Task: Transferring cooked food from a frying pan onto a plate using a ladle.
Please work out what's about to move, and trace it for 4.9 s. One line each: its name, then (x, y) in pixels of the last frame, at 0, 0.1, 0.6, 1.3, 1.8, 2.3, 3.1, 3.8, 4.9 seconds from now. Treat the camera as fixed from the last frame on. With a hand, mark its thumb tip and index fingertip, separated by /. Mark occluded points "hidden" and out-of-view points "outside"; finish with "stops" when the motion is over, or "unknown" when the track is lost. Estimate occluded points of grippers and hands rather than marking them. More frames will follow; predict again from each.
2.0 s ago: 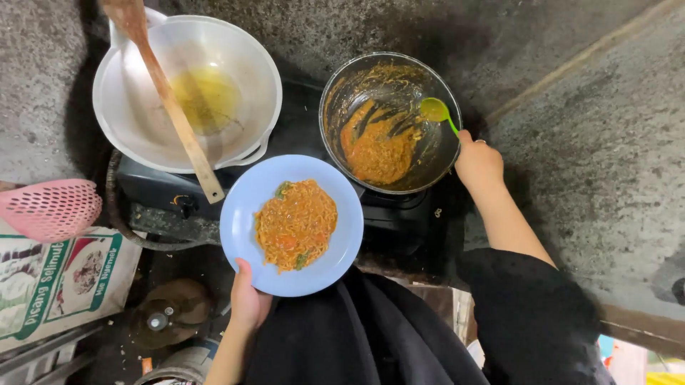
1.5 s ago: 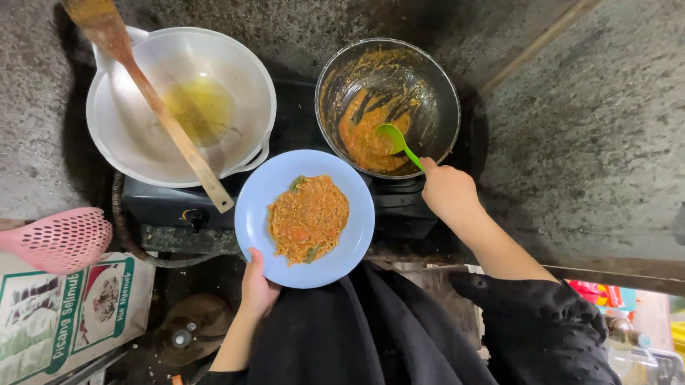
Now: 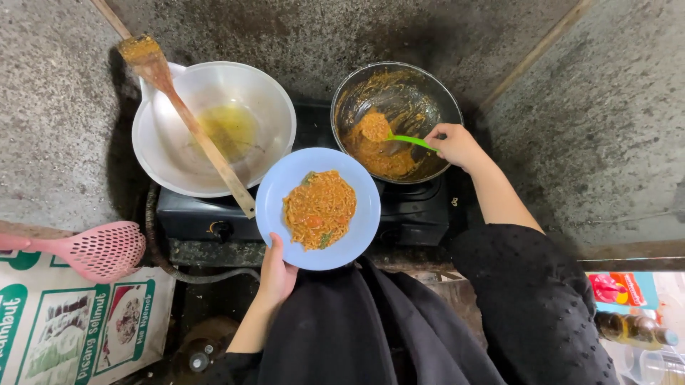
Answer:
light blue plate: (318, 209) (317, 203) (323, 178) (365, 147) (368, 132) (364, 135) (300, 163) (283, 220) (300, 223)
green plastic ladle: (396, 137) (401, 131) (431, 111) (414, 126) (408, 113) (407, 120) (431, 118) (392, 136) (383, 146)
left hand: (271, 228)/(283, 214) (271, 221)/(282, 208) (285, 197)/(288, 187) (328, 158)/(324, 150) (325, 150)/(323, 141) (324, 152)/(322, 143) (270, 195)/(265, 183) (251, 262)/(247, 245) (265, 263)/(265, 240)
right hand: (430, 143)/(428, 145) (438, 138)/(436, 139) (474, 117)/(472, 120) (452, 136)/(456, 125) (468, 154)/(456, 147) (463, 155)/(455, 148) (450, 140)/(448, 133) (431, 141)/(416, 137) (417, 146)/(413, 142)

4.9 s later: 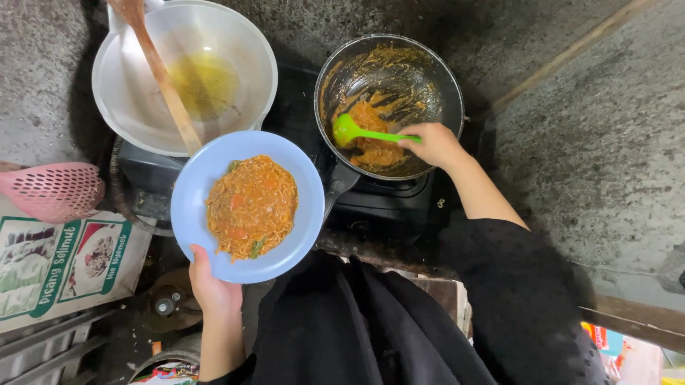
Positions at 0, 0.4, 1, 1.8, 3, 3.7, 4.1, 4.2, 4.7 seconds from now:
light blue plate: (247, 206) (248, 208) (253, 201) (252, 182) (256, 205) (243, 203) (247, 198) (247, 199) (238, 204)
green plastic ladle: (367, 134) (382, 143) (395, 153) (415, 137) (392, 106) (381, 107) (375, 115) (396, 91) (399, 85)
left hand: (193, 245)/(208, 217) (190, 238)/(206, 218) (192, 227)/(210, 209) (182, 197)/(206, 182) (192, 215)/(214, 200) (183, 228)/(196, 207) (190, 228)/(198, 205) (189, 229)/(197, 203) (174, 237)/(185, 211)
right hand: (403, 141)/(401, 136) (415, 148)/(414, 141) (438, 136)/(435, 135) (446, 153)/(454, 154) (414, 136)/(412, 127) (409, 124)/(400, 118) (412, 124)/(404, 124) (425, 109)/(419, 108) (418, 109)/(414, 107)

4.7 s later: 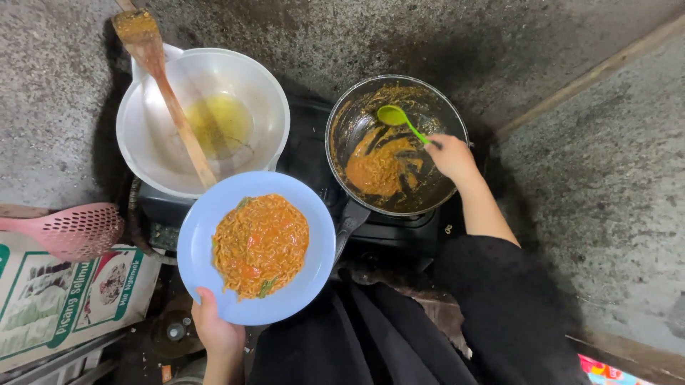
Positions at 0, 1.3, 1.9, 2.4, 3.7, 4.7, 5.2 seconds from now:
light blue plate: (257, 248) (248, 226) (239, 236) (252, 229) (346, 179) (301, 201) (216, 310)
green plastic ladle: (407, 123) (398, 181) (380, 188) (366, 159) (384, 170) (433, 165) (426, 153)
left hand: (200, 288)/(206, 256) (204, 243)/(217, 221) (193, 253)/(206, 231) (208, 249)/(220, 226) (302, 187)/(298, 170) (246, 221)/(250, 204) (155, 347)/(175, 311)
right hand: (425, 147)/(421, 143) (414, 217)/(415, 195) (400, 209)/(401, 208) (401, 178)/(394, 176) (442, 229)/(427, 220) (455, 200)/(457, 183) (451, 189)/(452, 174)

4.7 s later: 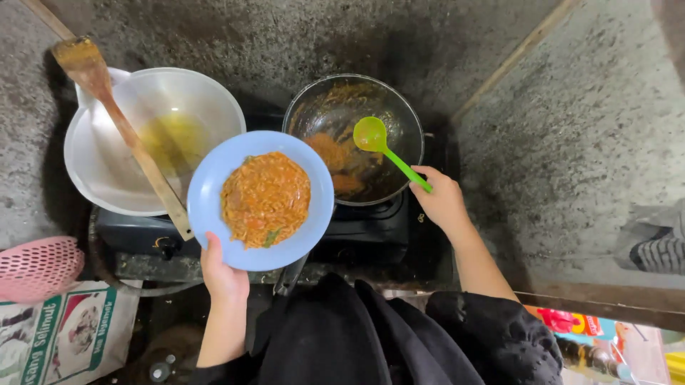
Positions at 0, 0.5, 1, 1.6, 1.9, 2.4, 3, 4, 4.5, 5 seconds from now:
light blue plate: (260, 200) (187, 325) (232, 291) (267, 231) (267, 223) (267, 205) (273, 214) stops
green plastic ladle: (389, 153) (381, 143) (391, 141) (352, 146) (351, 144) (365, 140) (349, 131) (281, 142) (183, 169) (172, 142)
black frying pan: (354, 140) (354, 140) (354, 140) (354, 140) (354, 140) (354, 140) (351, 142) (261, 112) (184, 136) (175, 137)
left hand: (207, 227)/(211, 212) (119, 374)/(143, 335) (200, 331)/(199, 317) (241, 256)/(236, 250) (232, 247)/(232, 245) (250, 247)/(239, 242) (326, 238)/(323, 235) (285, 264)/(278, 252) (253, 291)/(243, 280) (244, 292)/(234, 280)
right hand: (414, 183)/(414, 167) (409, 173)/(409, 159) (416, 165)/(418, 155) (374, 170)/(377, 164) (373, 169)/(374, 160) (388, 166)/(387, 153) (377, 153)/(369, 145) (328, 157)/(317, 151) (254, 169)/(239, 164) (252, 163)/(233, 155)

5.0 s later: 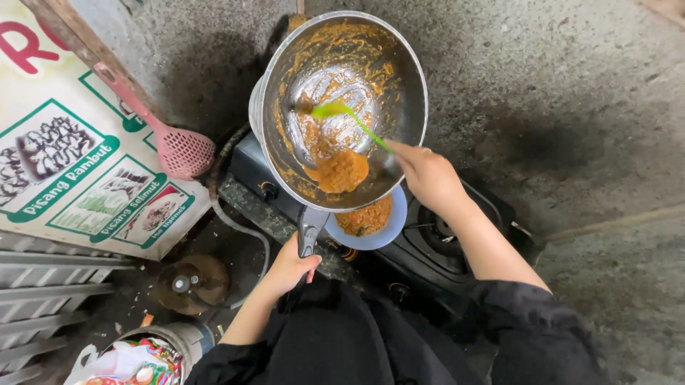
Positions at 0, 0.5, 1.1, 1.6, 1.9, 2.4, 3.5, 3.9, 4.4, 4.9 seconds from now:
green plastic ladle: (351, 114) (354, 89) (370, 93) (406, 147) (411, 160) (415, 211) (409, 188) (423, 187) (421, 183) (420, 180)
black frying pan: (342, 112) (343, 104) (338, 119) (357, 125) (375, 140) (405, 161) (391, 150) (396, 157) (422, 179) (391, 151)
left hand: (318, 258)/(315, 244) (312, 254)/(310, 240) (298, 262)/(296, 248) (299, 257)/(289, 232) (302, 258)/(289, 235) (301, 257)/(294, 237) (314, 262)/(305, 245) stops
right hand: (396, 161)/(385, 147) (407, 145)/(385, 120) (412, 158)/(396, 131) (426, 195)/(423, 178) (426, 210)/(424, 192) (424, 231)/(418, 214) (421, 238)/(420, 219) (428, 211)/(425, 192) (431, 228)/(426, 216) (430, 217)/(427, 197)

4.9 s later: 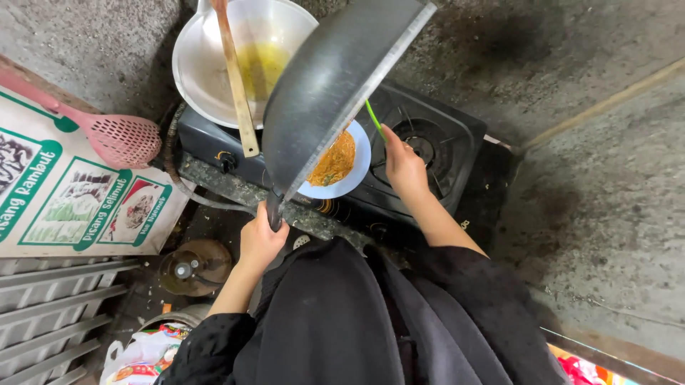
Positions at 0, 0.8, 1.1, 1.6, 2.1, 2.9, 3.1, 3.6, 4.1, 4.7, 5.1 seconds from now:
green plastic ladle: (371, 112) (339, 118) (331, 101) (297, 134) (310, 144) (350, 140) (349, 126) (347, 143) (357, 108) (346, 133) (358, 127)
black frying pan: (334, 88) (323, 77) (329, 82) (302, 73) (306, 80) (318, 90) (313, 91) (306, 83) (317, 78) (317, 80) (328, 87)
left hand: (283, 222)/(271, 207) (286, 215)/(273, 200) (291, 219)/(280, 201) (280, 215)/(270, 203) (275, 219)/(261, 200) (279, 211)/(264, 197) (280, 212)/(266, 198) (276, 206)/(264, 191) (285, 208)/(273, 193) (276, 204)/(264, 189) (277, 204)/(264, 188)
right hand: (391, 150)/(383, 129) (369, 162)/(361, 146) (363, 146)/(353, 130) (343, 168)/(335, 156) (353, 168)/(347, 164) (382, 159)/(376, 151) (388, 152)/(380, 143) (388, 170)/(380, 162) (375, 157)/(375, 146) (382, 176)/(375, 168) (396, 150)/(389, 144)

